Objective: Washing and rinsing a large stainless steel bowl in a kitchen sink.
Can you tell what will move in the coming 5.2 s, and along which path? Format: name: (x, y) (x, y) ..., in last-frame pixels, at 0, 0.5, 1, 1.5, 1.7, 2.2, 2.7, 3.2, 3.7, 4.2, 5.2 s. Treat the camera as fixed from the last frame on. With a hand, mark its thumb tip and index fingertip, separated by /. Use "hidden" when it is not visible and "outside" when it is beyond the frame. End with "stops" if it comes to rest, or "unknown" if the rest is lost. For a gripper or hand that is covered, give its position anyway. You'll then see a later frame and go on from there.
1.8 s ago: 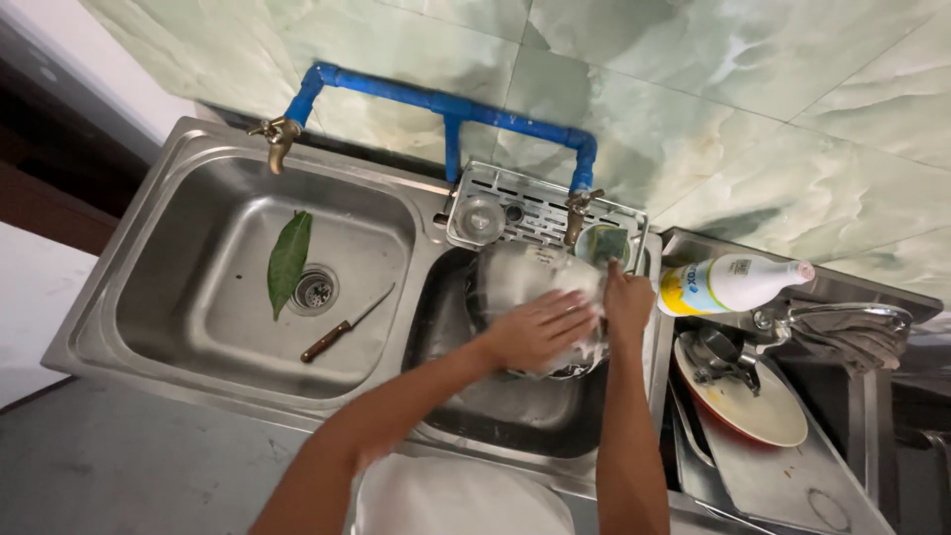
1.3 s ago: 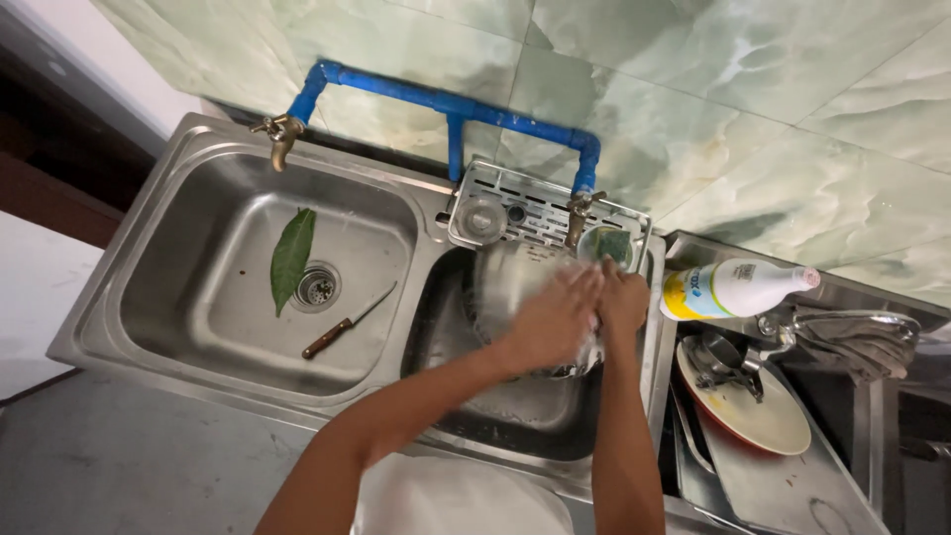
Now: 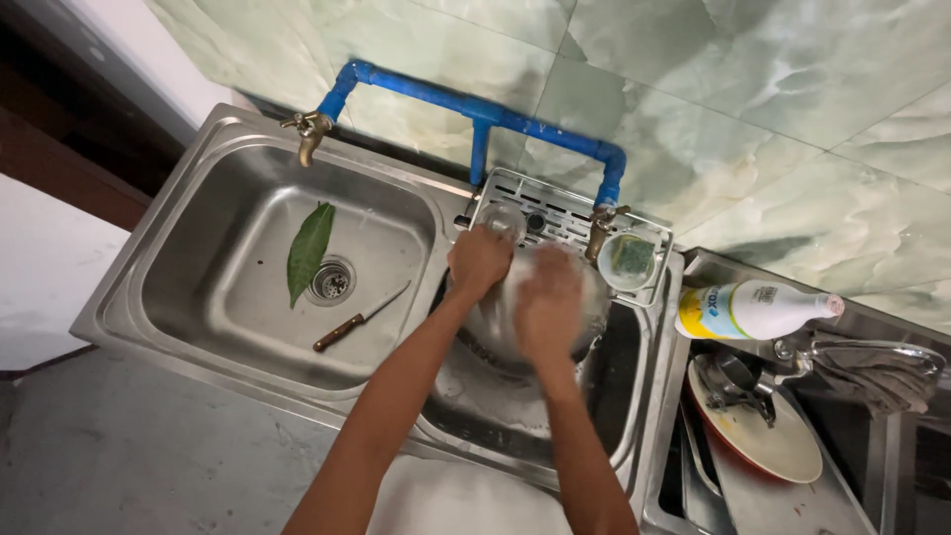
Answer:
left hand: (510, 231)/(492, 243) (508, 228)/(492, 238) (508, 225)/(493, 233) (511, 228)/(497, 241) (508, 228)/(495, 236) (511, 232)/(502, 240) (549, 366)/(569, 343) (561, 359)/(579, 326) (533, 304)/(511, 266) (538, 354)/(555, 316) (566, 271)/(554, 239)
right hand: (532, 281)/(554, 248) (559, 246)/(560, 255) (575, 300)/(590, 275) (591, 278)/(600, 259) (538, 325)/(570, 298) (561, 254)/(566, 255) (583, 242)/(585, 269) (589, 244)/(597, 271) (598, 262)/(598, 275) (599, 259)/(596, 279) (566, 292)/(585, 267)

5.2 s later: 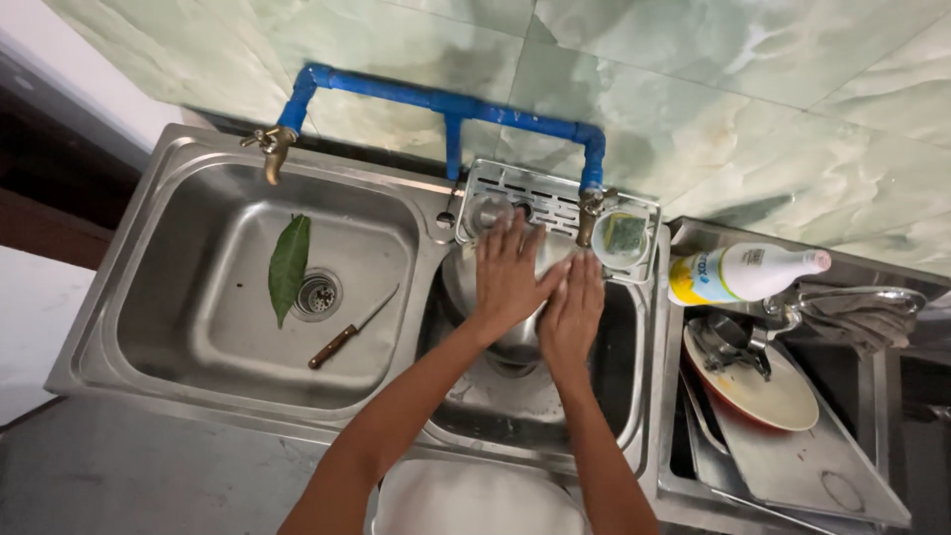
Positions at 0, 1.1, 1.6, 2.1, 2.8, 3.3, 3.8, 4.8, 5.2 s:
large stainless steel bowl: (517, 297) (524, 296) (525, 295) (524, 297) (532, 307) (538, 309) (524, 320) (539, 322) (543, 320)
left hand: (560, 263)/(543, 232) (511, 232)/(504, 238) (507, 227)/(505, 228) (513, 230)/(500, 243) (511, 230)/(496, 248) (526, 239)/(511, 254) (477, 226)/(475, 191) (582, 267)/(586, 253) (549, 251)/(527, 274)
right hand: (561, 284)/(577, 256) (550, 257)/(563, 233) (577, 269)/(587, 252) (578, 266)/(582, 253) (506, 292)/(525, 260) (572, 250)/(578, 243) (543, 270)/(555, 266) (592, 270)/(590, 270) (565, 264)/(556, 255)

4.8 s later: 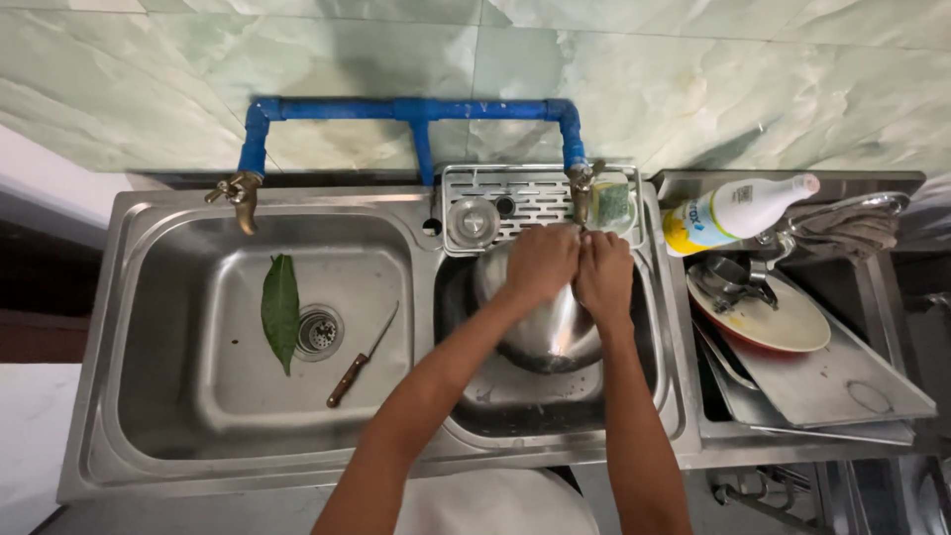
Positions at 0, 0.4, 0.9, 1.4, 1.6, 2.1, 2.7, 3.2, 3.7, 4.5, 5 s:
left hand: (578, 238)/(577, 222) (540, 229)/(523, 256) (491, 253)/(489, 280) (487, 254)/(481, 283) (475, 256)/(469, 290) (498, 248)/(491, 273) (474, 256)/(474, 285) (476, 250)/(472, 279) (506, 240)/(496, 260) (512, 250)/(504, 282) (513, 252)/(504, 273)
right hand: (588, 238)/(584, 239) (561, 239)/(550, 232) (500, 251)/(516, 264) (498, 267)/(507, 264) (557, 225)/(569, 251) (515, 255)/(523, 253) (500, 282)/(501, 245) (573, 245)/(574, 243) (516, 281)/(521, 241) (579, 229)/(578, 247) (556, 261)/(549, 256)

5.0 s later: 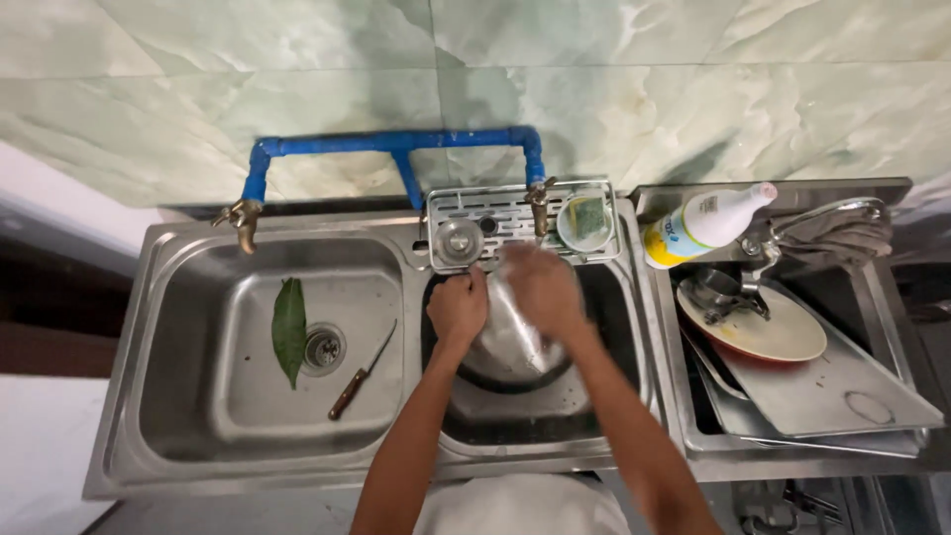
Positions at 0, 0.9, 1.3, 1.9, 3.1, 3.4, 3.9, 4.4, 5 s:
large stainless steel bowl: (514, 320) (527, 319) (515, 316) (511, 321) (528, 321) (529, 317) (531, 320) (512, 298) (516, 321)
left hand: (478, 271)/(473, 291) (457, 281)/(458, 309) (443, 286)/(443, 322) (511, 249)/(496, 260) (516, 261)/(509, 267) (522, 249)/(513, 256) (511, 257)/(507, 256) (607, 294)/(616, 305) (448, 275)/(454, 282)
right hand: (511, 277)/(505, 272) (495, 296)/(496, 267) (536, 261)/(540, 252) (516, 203)/(504, 209) (519, 216)/(502, 225) (528, 254)/(522, 250) (530, 259)/(532, 260) stops

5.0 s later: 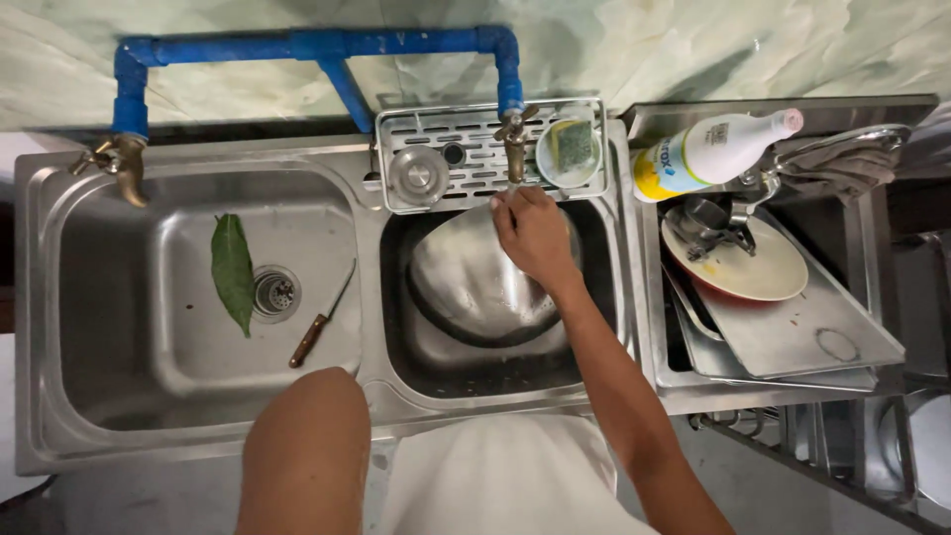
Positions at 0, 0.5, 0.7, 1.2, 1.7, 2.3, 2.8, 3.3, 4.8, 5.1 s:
left hand: (400, 240)/(408, 247) (332, 237)/(342, 245) (307, 239)/(319, 247) (468, 227)/(487, 243) (488, 158)/(501, 177) (534, 258)/(521, 214) (523, 260)/(506, 213) (497, 312)/(494, 249) (391, 266)/(392, 302) (424, 236)/(420, 257)
right hand: (495, 202)/(499, 202) (491, 202)/(493, 201) (494, 204)/(496, 202) (490, 204)/(493, 207) (508, 219)/(503, 207) (514, 211)/(511, 202) (522, 194)/(520, 187) (523, 197)/(524, 185) (481, 216)/(474, 197) (460, 197)/(475, 205)

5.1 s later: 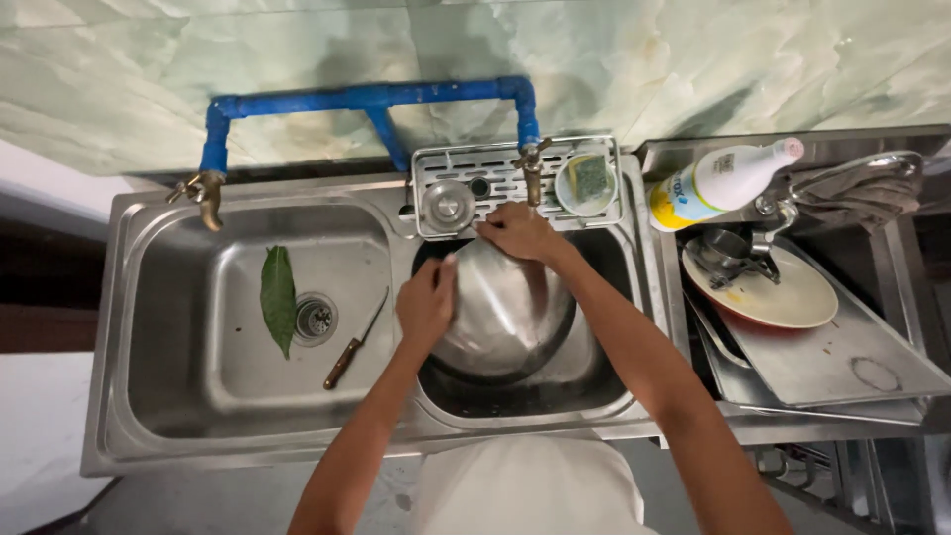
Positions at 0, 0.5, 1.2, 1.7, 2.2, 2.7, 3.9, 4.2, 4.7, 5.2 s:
large stainless steel bowl: (498, 306) (505, 304) (504, 308) (516, 314) (533, 321) (550, 289) (548, 276) (544, 268) (553, 247) (533, 262)
left hand: (446, 256)/(443, 277) (451, 250)/(449, 272) (445, 260)/(443, 280) (462, 265)/(456, 295) (511, 352)/(471, 362) (454, 298)/(453, 286) (474, 273)/(499, 241) (498, 295)/(520, 255) (536, 300)/(551, 260) (441, 259)/(442, 225)
right hand: (480, 224)/(494, 232) (476, 325)/(469, 285) (482, 308)/(479, 271) (585, 264)/(569, 267) (618, 311)/(609, 317) (636, 321)/(640, 256) (637, 261)/(644, 223) (642, 260)/(644, 228) (651, 253)/(652, 223) (632, 269)/(624, 254)

